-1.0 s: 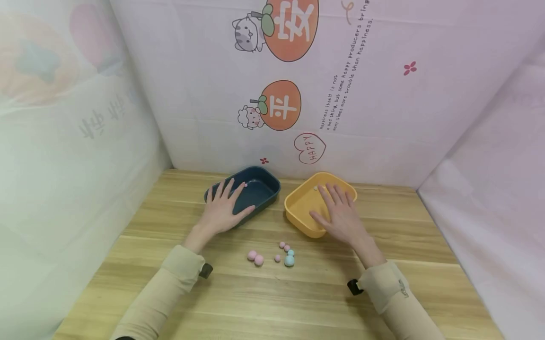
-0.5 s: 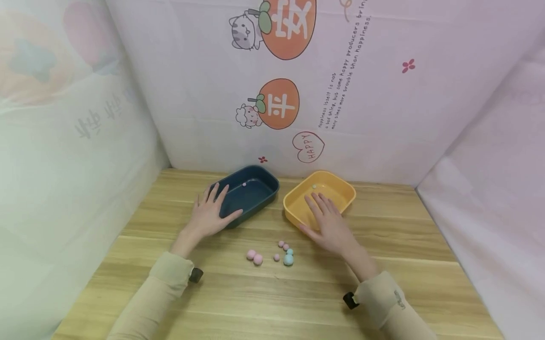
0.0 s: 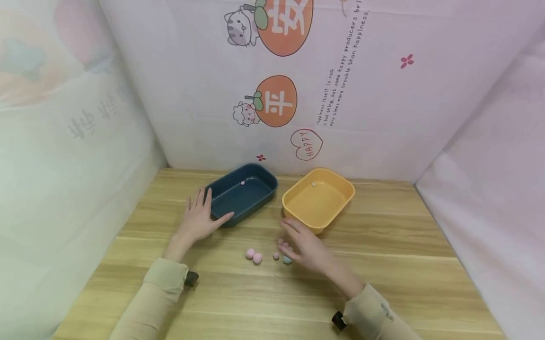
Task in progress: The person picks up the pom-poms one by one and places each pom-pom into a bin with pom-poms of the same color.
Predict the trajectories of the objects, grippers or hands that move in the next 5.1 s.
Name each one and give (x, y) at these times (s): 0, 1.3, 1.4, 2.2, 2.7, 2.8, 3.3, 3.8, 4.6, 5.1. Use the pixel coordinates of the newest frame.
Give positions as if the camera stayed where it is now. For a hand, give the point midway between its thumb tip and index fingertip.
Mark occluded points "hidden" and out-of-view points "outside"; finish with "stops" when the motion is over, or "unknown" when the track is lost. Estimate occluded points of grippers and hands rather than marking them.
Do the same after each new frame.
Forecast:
large pink pom-pom: (257, 258) (257, 258) (257, 258) (256, 256) (256, 254) (256, 252) (261, 239) (263, 229) (264, 221) (260, 216)
right hand: (283, 234) (264, 254) (262, 254) (259, 258) (259, 255) (259, 252) (263, 241) (266, 230) (267, 223) (263, 218)

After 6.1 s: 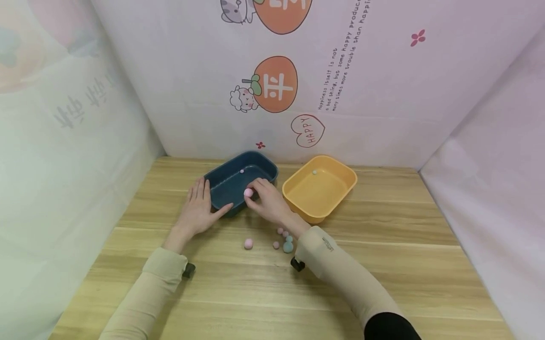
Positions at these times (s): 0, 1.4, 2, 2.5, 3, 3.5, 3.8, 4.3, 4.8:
right hand: (252, 195) (244, 192) (245, 191) (249, 200) (251, 210) (254, 222) (252, 230) (251, 243) (250, 245)

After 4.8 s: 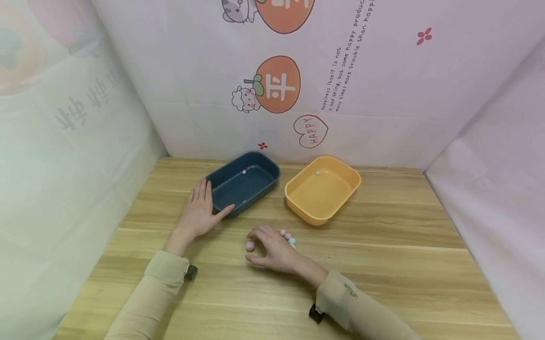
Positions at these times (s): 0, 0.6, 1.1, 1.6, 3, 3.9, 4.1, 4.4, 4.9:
large pink pom-pom: (250, 246) (250, 246) (250, 246) (251, 246) (252, 249) (250, 243) (249, 242) (250, 239) (253, 233)
right hand: (252, 248) (252, 248) (253, 244) (254, 245) (256, 249) (253, 245) (253, 244) (253, 241) (256, 236)

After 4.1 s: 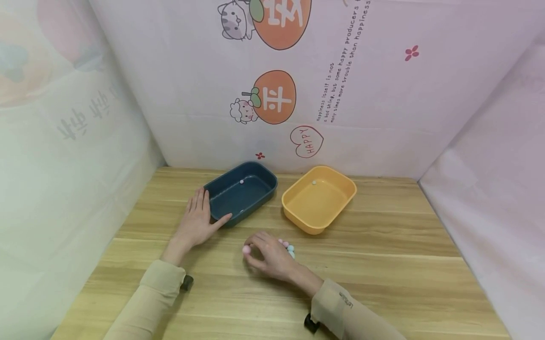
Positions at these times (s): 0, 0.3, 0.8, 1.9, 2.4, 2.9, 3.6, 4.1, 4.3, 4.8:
large pink pom-pom: (246, 249) (247, 247) (250, 241) (254, 223) (251, 216) (250, 208) (248, 201) (245, 196) (248, 191) (257, 177)
right hand: (250, 251) (250, 249) (253, 243) (258, 225) (255, 218) (254, 210) (251, 202) (248, 198) (247, 197) (252, 203)

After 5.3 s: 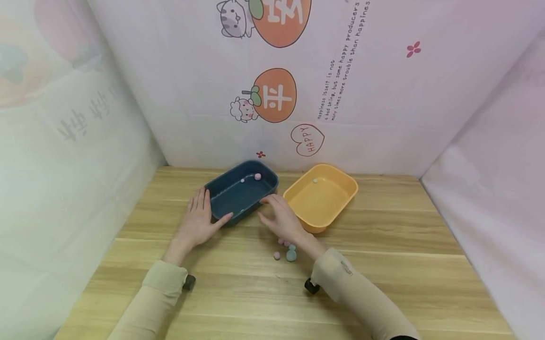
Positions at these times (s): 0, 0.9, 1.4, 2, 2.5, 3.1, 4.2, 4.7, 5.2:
small pink pom-pom: (277, 255) (277, 255) (277, 255) (277, 255) (277, 255) (277, 254) (277, 244) (276, 235) (271, 221)
right hand: (265, 209) (274, 228) (280, 241) (282, 251) (282, 257) (282, 255) (282, 244) (280, 236) (275, 223)

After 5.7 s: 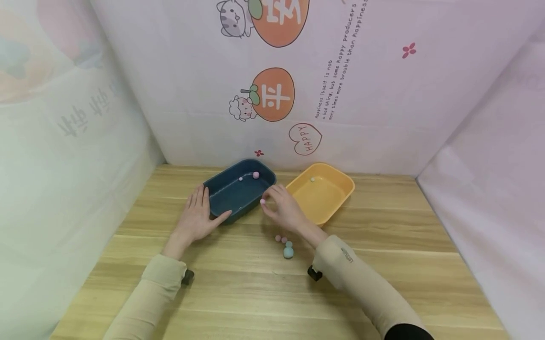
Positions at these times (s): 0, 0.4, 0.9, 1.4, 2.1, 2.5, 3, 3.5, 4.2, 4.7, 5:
small pink pom-pom: (263, 201) (258, 196) (252, 193) (241, 192) (225, 190) stops
right hand: (267, 202) (262, 197) (257, 194) (256, 191) (267, 202) (274, 212) (281, 222) (286, 228) (284, 238) stops

